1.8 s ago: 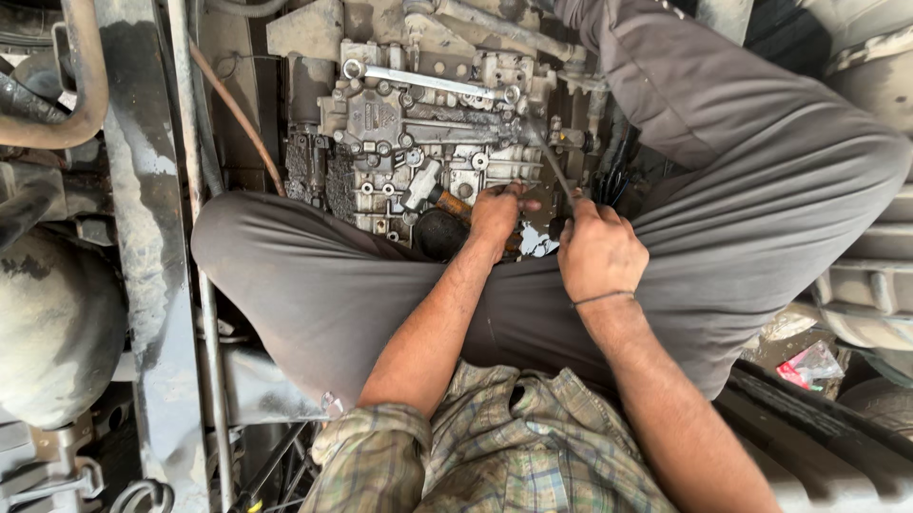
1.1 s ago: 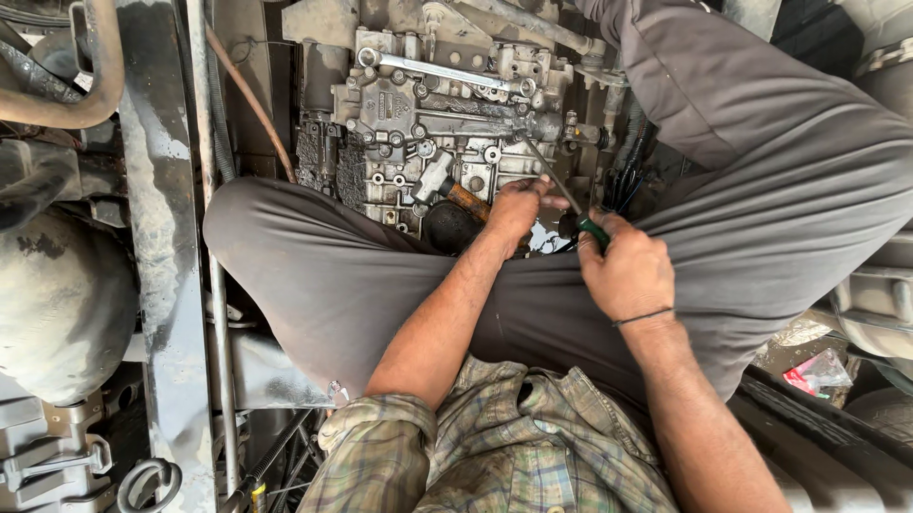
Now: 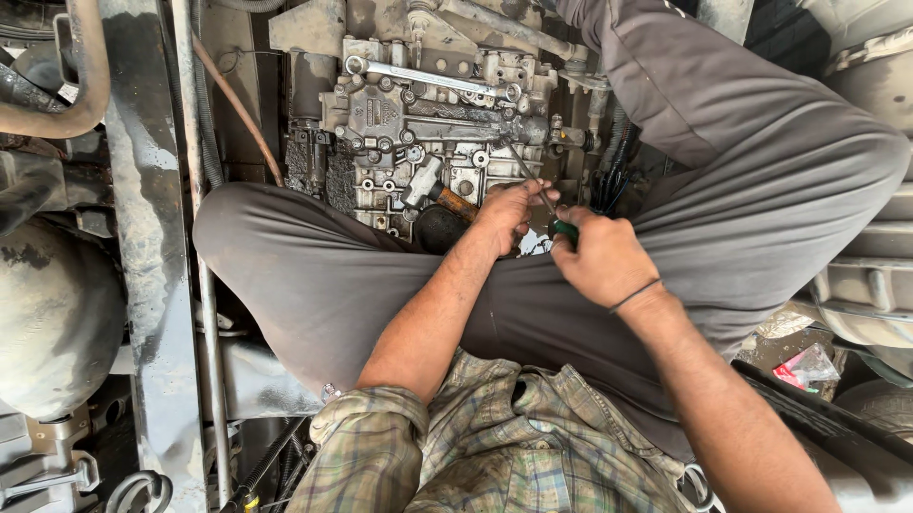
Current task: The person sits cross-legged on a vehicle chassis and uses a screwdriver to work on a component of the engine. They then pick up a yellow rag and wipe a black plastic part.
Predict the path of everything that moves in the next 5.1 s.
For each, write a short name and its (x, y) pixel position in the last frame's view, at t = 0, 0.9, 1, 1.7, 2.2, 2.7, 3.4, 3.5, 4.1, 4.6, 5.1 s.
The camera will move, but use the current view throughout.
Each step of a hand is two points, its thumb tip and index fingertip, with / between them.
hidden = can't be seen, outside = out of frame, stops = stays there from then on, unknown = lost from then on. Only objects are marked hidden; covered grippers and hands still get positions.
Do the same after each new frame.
green-handled screwdriver: (544, 197) (574, 180) (597, 176) (568, 196) (578, 173) (601, 147) (620, 135) (626, 129) (612, 155) (602, 234) (593, 167)
left hand: (536, 180)/(548, 184) (536, 165)/(548, 173) (537, 166)/(541, 178) (532, 179)/(538, 188) (547, 183)/(535, 152) (552, 192)/(546, 165) (548, 193)/(551, 177) (549, 195)/(552, 177) (547, 197)/(550, 182) (542, 202)/(543, 189) (523, 203)/(533, 184)
right hand: (543, 234)/(549, 210) (602, 221)/(599, 187) (610, 204)/(615, 171) (586, 239)/(587, 210) (617, 215)/(607, 189) (651, 175)/(646, 159) (693, 154)/(688, 143) (694, 151)/(688, 139) (659, 186)/(650, 157) (632, 248)/(621, 228) (600, 198)/(619, 163)

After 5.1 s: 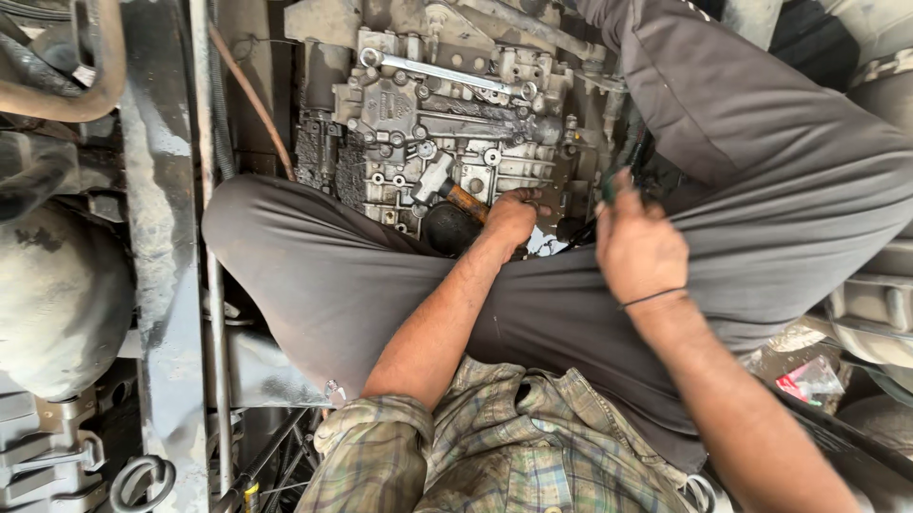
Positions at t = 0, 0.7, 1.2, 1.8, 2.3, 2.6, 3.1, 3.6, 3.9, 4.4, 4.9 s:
green-handled screwdriver: (608, 180) (577, 175) (571, 178) (568, 186) (535, 179) (536, 183) (576, 177) (547, 199) (554, 194) (568, 177) (600, 165)
left hand: (533, 210)/(543, 192) (545, 194)/(551, 191) (553, 188)/(563, 188) (556, 189)/(567, 195) (526, 175)/(537, 184) (543, 178)/(546, 186) (550, 172)/(551, 190) (545, 176)/(551, 187) (549, 172)/(553, 184) (548, 169)/(554, 179) (545, 173)/(548, 188)
right hand: (614, 211)/(634, 177) (591, 221)/(601, 201) (584, 220)/(593, 202) (566, 222)/(575, 211) (522, 248)/(537, 244) (540, 244)/(557, 217) (587, 220)/(589, 205) (565, 236)/(576, 211) (559, 245)/(570, 218) (588, 211)/(597, 185) (611, 191)/(617, 163)

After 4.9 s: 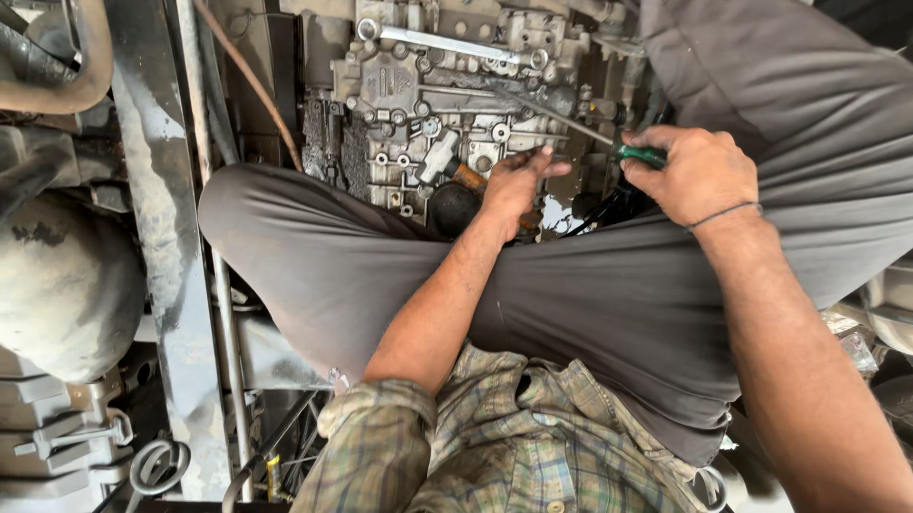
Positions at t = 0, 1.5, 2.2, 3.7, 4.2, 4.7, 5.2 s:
green-handled screwdriver: (599, 138) (517, 150) (559, 150) (592, 123) (569, 109) (577, 127) (603, 142)
left hand: (545, 150)/(550, 165) (521, 136)/(534, 151) (547, 144)/(550, 159) (532, 151)/(536, 161) (537, 158)/(537, 172) (527, 169)/(526, 178) (529, 170)/(527, 176)
right hand: (611, 167)/(619, 136) (545, 207)/(556, 187) (574, 196)/(582, 165) (621, 152)/(627, 121) (610, 142)/(608, 107) (614, 158)/(622, 125) (627, 166)/(640, 137)

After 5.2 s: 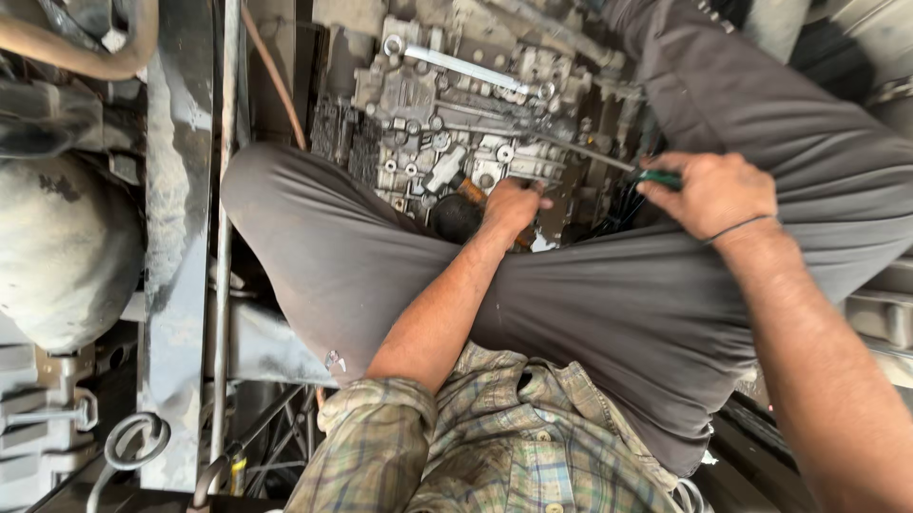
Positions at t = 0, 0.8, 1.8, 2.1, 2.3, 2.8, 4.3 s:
green-handled screwdriver: (613, 162) (619, 155) (568, 151) (628, 163) (601, 174) (581, 185) (571, 188)
left hand: (540, 184)/(537, 192) (541, 190)/(539, 204) (551, 185)/(547, 199) (556, 180)/(554, 185) (557, 168)/(557, 186) (598, 196)/(579, 204) (588, 198)/(580, 215)
right hand: (634, 184)/(646, 161) (637, 176)/(651, 151) (600, 179)/(606, 154) (631, 193)/(654, 172) (617, 203)/(631, 191) (582, 229)/(591, 207) (582, 234)/(587, 218)

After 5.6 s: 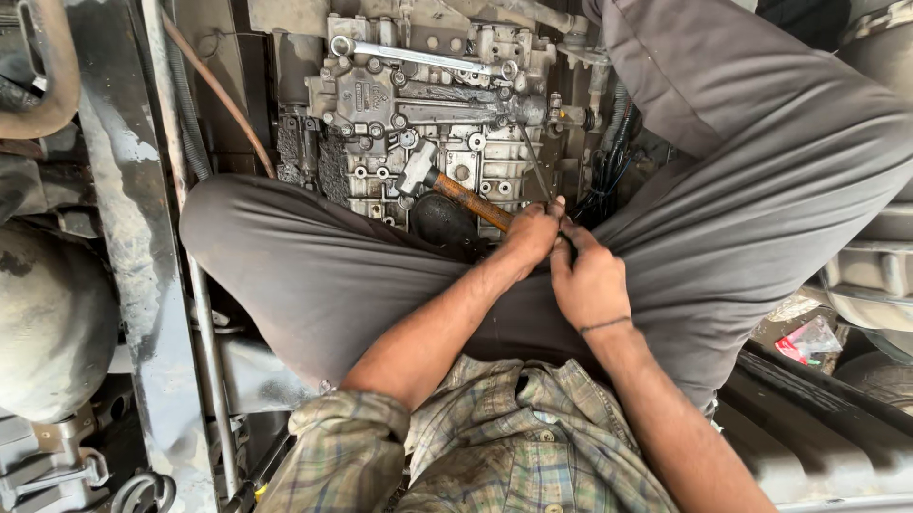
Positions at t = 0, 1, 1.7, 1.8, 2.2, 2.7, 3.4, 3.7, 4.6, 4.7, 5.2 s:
green-handled screwdriver: (546, 192) (546, 205) (542, 213) (542, 207) (542, 203) (552, 204) (550, 192) (556, 195) (549, 176) (548, 176) (561, 172)
left hand: (558, 195)/(559, 218) (562, 194)/(566, 216) (559, 209)/(567, 230) (560, 204)/(567, 225) (562, 197)/(571, 220) (545, 188)/(560, 201) (552, 191)/(559, 201) (552, 189)/(562, 201) (545, 180)/(550, 192) (546, 180)/(553, 194) (535, 190)/(534, 189)
right hand: (562, 233)/(566, 216) (556, 239)/(561, 223) (549, 252)/(555, 235) (553, 255)/(557, 239) (559, 240)/(563, 223) (571, 215)/(573, 200) (567, 219)/(573, 209) (572, 227)/(577, 218) (563, 195)/(572, 187) stops

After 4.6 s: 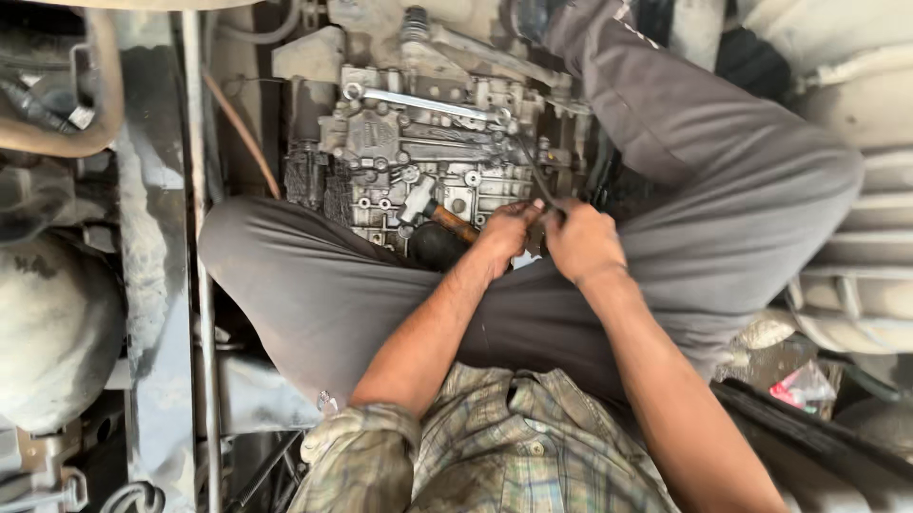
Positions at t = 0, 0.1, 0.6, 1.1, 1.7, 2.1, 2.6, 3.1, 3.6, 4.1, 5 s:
green-handled screwdriver: (545, 191) (544, 191) (557, 188) (571, 190) (581, 165) (593, 145) (585, 122) (578, 134) (577, 130) (587, 129) (595, 123)
left hand: (541, 196)/(546, 208) (542, 196)/(549, 209) (532, 206)/(531, 206) (520, 203)/(518, 206) (510, 206)/(506, 206) (509, 207)/(510, 210) (508, 209)/(508, 212) (505, 207)/(499, 209) stops
right hand: (558, 208)/(566, 202) (559, 212)/(563, 201) (559, 212)/(563, 200) (578, 206)/(585, 193) (596, 182)/(600, 173) (636, 101)/(644, 119) (635, 118)/(614, 144) (642, 111)/(615, 140) (633, 116)/(613, 143) (638, 111)/(619, 138) (647, 106)/(622, 130)

